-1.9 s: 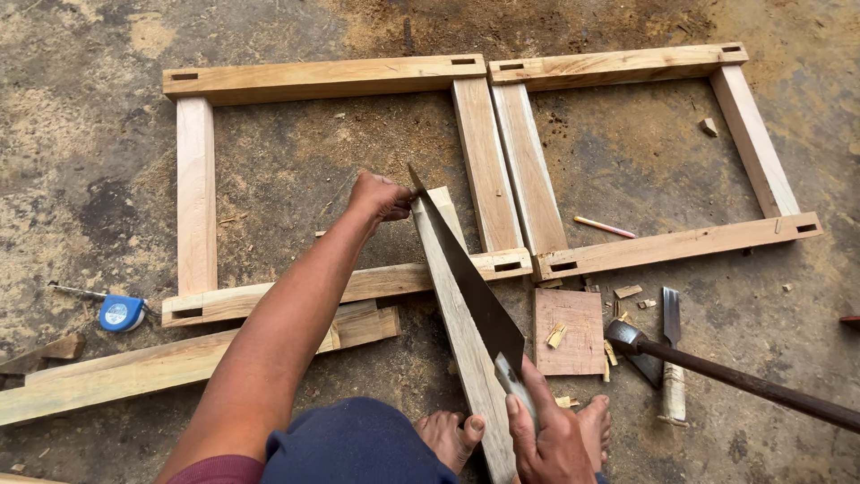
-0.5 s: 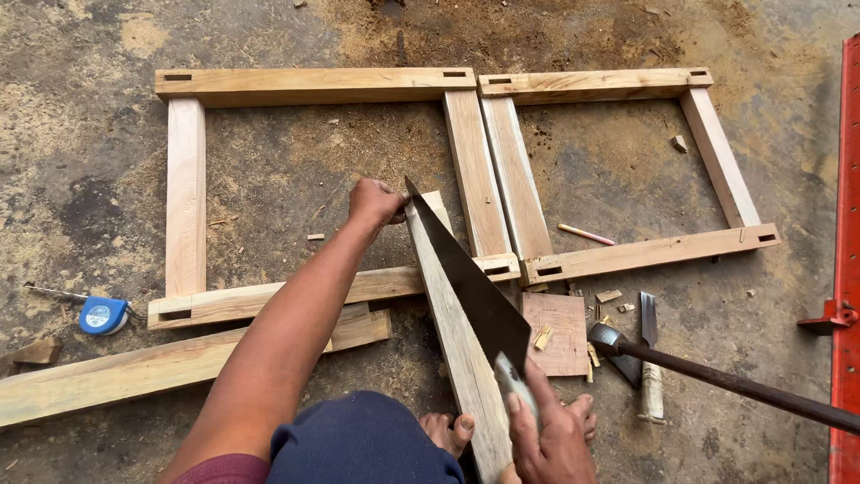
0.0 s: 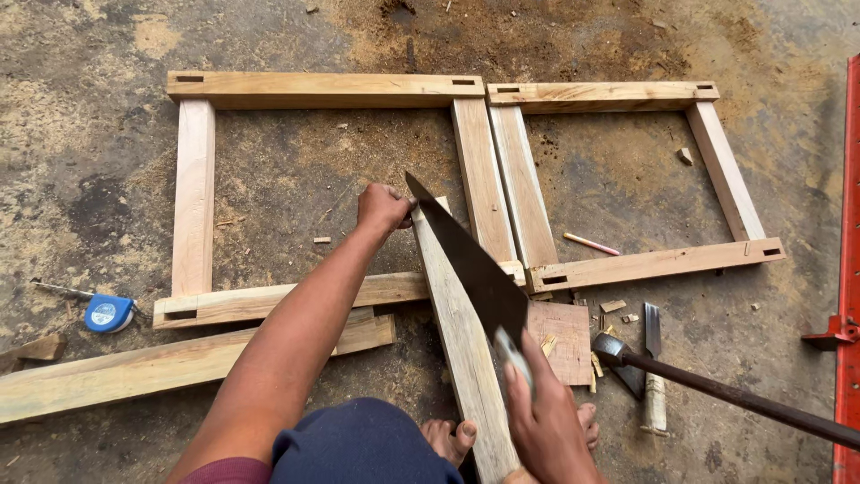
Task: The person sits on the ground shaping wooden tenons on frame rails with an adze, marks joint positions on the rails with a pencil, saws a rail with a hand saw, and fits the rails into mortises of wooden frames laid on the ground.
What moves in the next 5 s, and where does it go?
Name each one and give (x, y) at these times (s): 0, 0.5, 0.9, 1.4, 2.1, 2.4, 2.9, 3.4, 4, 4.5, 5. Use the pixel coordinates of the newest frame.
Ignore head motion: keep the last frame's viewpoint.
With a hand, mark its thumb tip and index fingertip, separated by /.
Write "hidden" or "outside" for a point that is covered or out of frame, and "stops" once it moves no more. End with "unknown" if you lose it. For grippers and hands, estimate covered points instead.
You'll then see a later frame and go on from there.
hand saw with white handle: (484, 285) (465, 246) (465, 245) (464, 263) (599, 351) (602, 351) (725, 320) (638, 231) (600, 170) (600, 94) (657, 16)
wooden rail with tenoned ends: (466, 343) (465, 339) (463, 337) (456, 334) (453, 332) (458, 318) (507, 22) (485, 125) (495, 129) (491, 117) (495, 129)
left hand: (412, 202)/(406, 209) (415, 195)/(410, 204) (416, 194)/(410, 202) (413, 197)/(407, 203) (438, 214)/(387, 210) (438, 181)/(430, 205) outside (508, 56)/outside (512, 16)/outside outside outside
right hand: (505, 361)/(520, 331) (497, 337)/(506, 305) (492, 332)/(503, 298) (488, 347)/(500, 313) (590, 443)/(598, 400) (615, 438)/(630, 392) (690, 468)/(716, 418) (635, 426)/(648, 364) (585, 345)/(602, 276) (572, 261)/(598, 193) (617, 204)/(646, 126)

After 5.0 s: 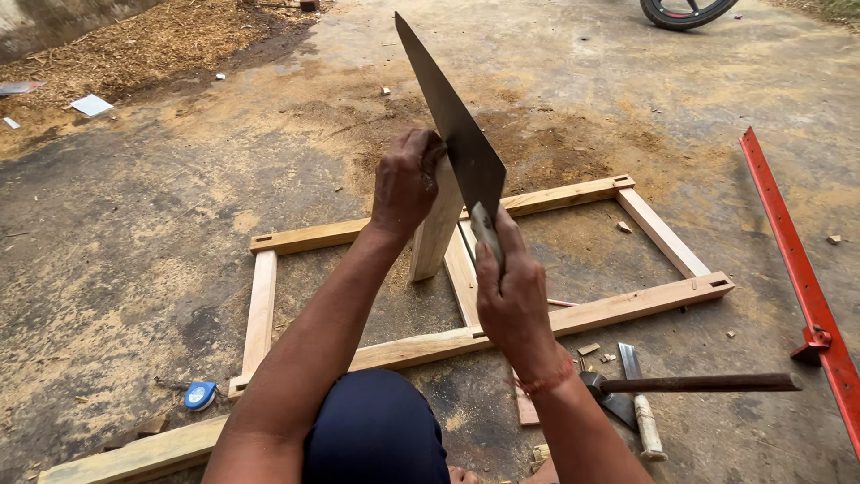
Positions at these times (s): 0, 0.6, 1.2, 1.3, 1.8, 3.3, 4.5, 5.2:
hand saw with white handle: (465, 148) (472, 242) (481, 156) (460, 120) (457, 148) (472, 188) (594, 307) (500, 233)
wooden rail with tenoned ends: (435, 222) (422, 211) (438, 227) (434, 224) (427, 216) (426, 204) stops
left hand: (440, 145)/(439, 144) (417, 123)/(416, 133) (446, 141)/(440, 142) (439, 130)/(435, 133) (425, 123)/(422, 128) (422, 113)/(417, 118) (411, 137)/(405, 136) (429, 125)/(421, 123)
right hand: (485, 235)/(490, 195) (498, 323)/(506, 267) (501, 261)/(503, 223) (484, 238)/(486, 202) (488, 258)/(491, 217) (498, 300)/(505, 255) (625, 439)/(646, 404) (518, 353)/(534, 304)

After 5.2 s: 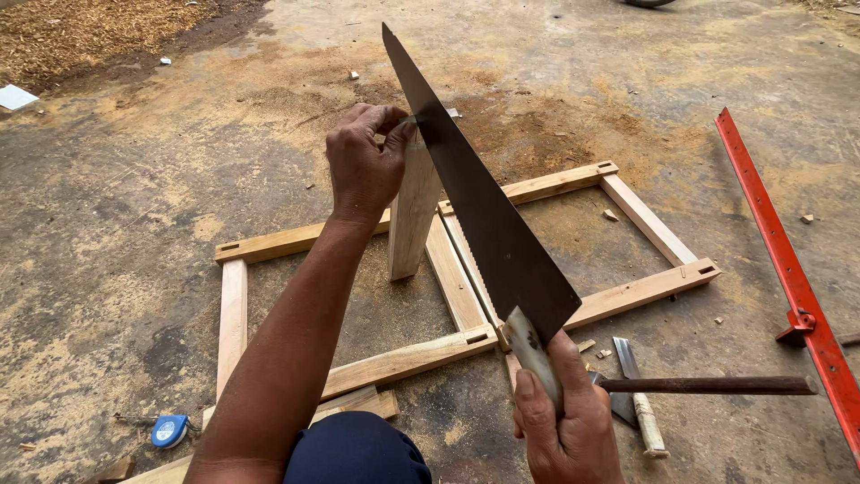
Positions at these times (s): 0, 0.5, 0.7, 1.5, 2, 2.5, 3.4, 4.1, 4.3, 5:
hand saw with white handle: (497, 239) (437, 119) (498, 267) (689, 368) (581, 366) (554, 331) (448, 331) (436, 320) (441, 331) (483, 375)
wooden rail with tenoned ends: (413, 208) (410, 210) (408, 201) (459, 382) (434, 367) (466, 410) (474, 428) (466, 429) (471, 426) (481, 426)
left hand: (411, 120)/(402, 117) (409, 105)/(402, 111) (397, 96)/(389, 103) outside/(512, 468) (405, 316)/(377, 295) (414, 319)/(394, 296) (406, 303)/(400, 308) stops
right hand: (525, 371)/(536, 315) (453, 212)/(456, 166) (532, 384)/(528, 343) outside outside/(622, 483) (606, 470)/(614, 424) (480, 398)/(481, 367) (470, 399)/(468, 362) (468, 392)/(466, 357) (514, 431)/(513, 389)

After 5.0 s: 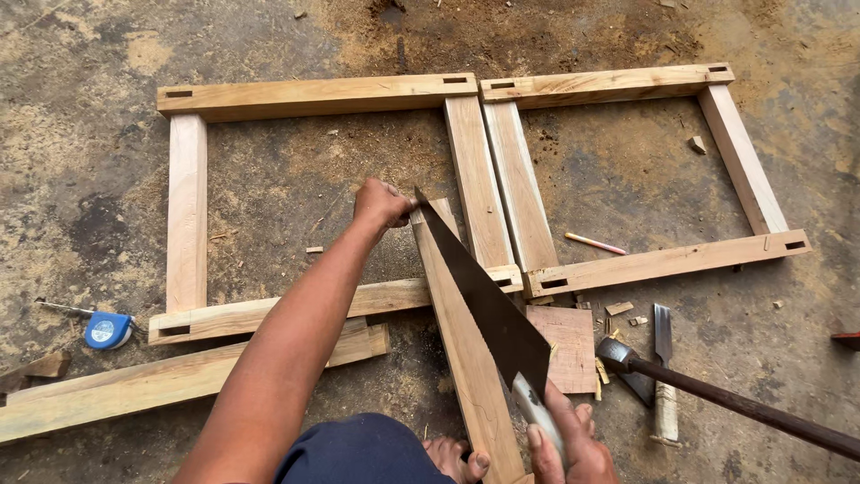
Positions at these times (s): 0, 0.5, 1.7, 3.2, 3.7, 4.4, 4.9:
hand saw with white handle: (494, 320) (469, 259) (463, 251) (450, 242) (650, 338) (684, 291) (628, 232)
wooden rail with tenoned ends: (469, 343) (466, 335) (466, 341) (461, 341) (460, 335) (541, 112) (451, 120)
left hand: (412, 204)/(403, 208) (421, 201)/(407, 206) (422, 198)/(411, 205) (416, 196)/(405, 205) (446, 205)/(425, 190) outside outside
right hand: (518, 389)/(525, 342) (498, 342)/(507, 305) (500, 348)/(510, 307) (474, 323)/(486, 285) outside/(702, 463) (649, 457)/(684, 415) (611, 411)/(632, 351)

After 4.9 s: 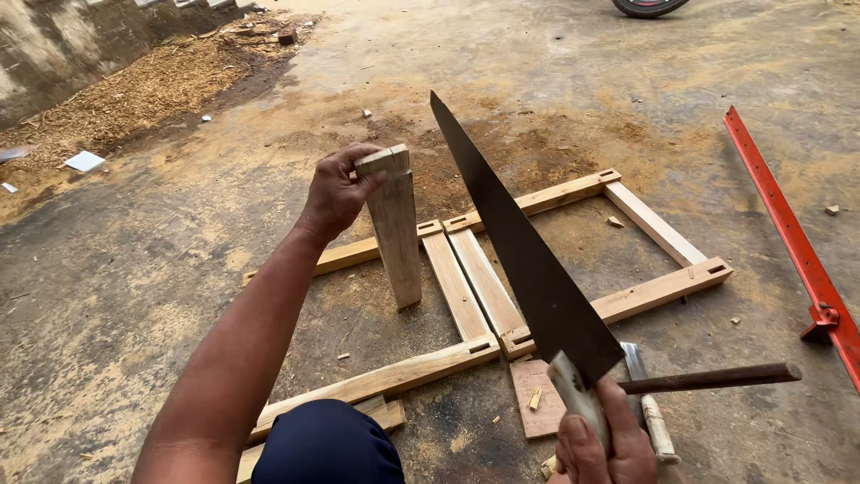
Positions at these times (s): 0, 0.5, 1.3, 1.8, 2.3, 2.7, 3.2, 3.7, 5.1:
hand saw with white handle: (537, 276) (456, 241) (421, 211) (460, 296) (494, 297) (461, 259) (458, 244) (449, 230) (445, 222)
left hand: (386, 175)/(388, 153) (382, 173)/(383, 161) (388, 174)/(386, 167) (366, 143)/(367, 148) (371, 143)/(372, 145) (383, 145)/(382, 148) (376, 137)/(379, 135) (368, 132)/(376, 134) (396, 152)/(401, 150)
right hand: (577, 416)/(586, 367) (500, 352)/(499, 299) (444, 301)/(451, 252) (487, 374)/(485, 303) (535, 389)/(528, 322) (513, 360)/(508, 302) (507, 346)/(507, 290) (484, 329)/(481, 278) (470, 316)/(478, 271)

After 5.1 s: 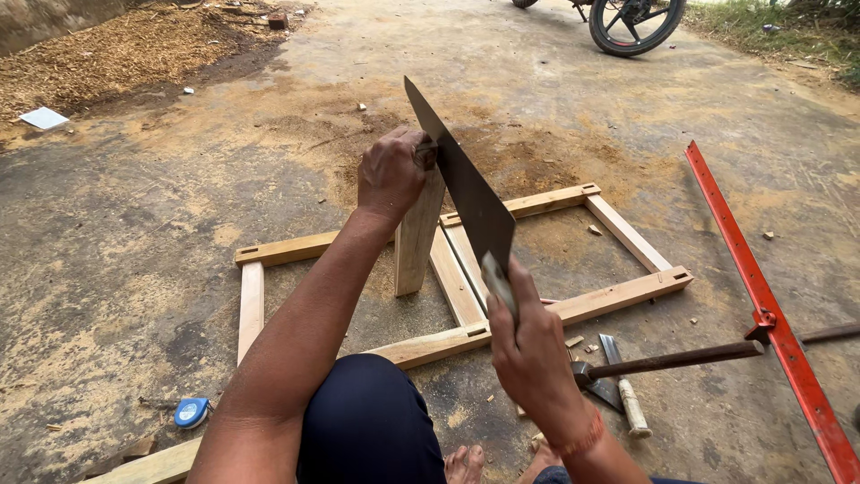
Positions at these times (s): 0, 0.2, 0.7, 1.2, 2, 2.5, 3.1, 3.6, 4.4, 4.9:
hand saw with white handle: (474, 204) (462, 197) (697, 218) (546, 259) (559, 254) stops
wooden rail with tenoned ends: (418, 229) (407, 220) (401, 214) (336, 225) (426, 293) outside (315, 480) (343, 453) hidden hidden
chisel with pale handle: (623, 383) (623, 383) (623, 383) (623, 383) (623, 383) (623, 383) (620, 397) (620, 417) (490, 361) (453, 331)
left hand: (421, 139)/(424, 138) (409, 124)/(410, 132) (393, 129)/(379, 121) (267, 173)/(272, 156) (407, 352)/(392, 319) (415, 474)/(417, 444) (401, 454)/(399, 425) (387, 451)/(388, 418) (390, 362)/(397, 334) (495, 366)/(508, 349)
right hand: (494, 289)/(500, 251) (491, 290)/(494, 248) (687, 355)/(689, 346) (585, 297)/(584, 307) (565, 330)/(563, 322) (601, 445)/(594, 437) (618, 429)/(636, 415) (596, 435)/(607, 451) (533, 358)/(518, 371) (514, 319)/(500, 345)

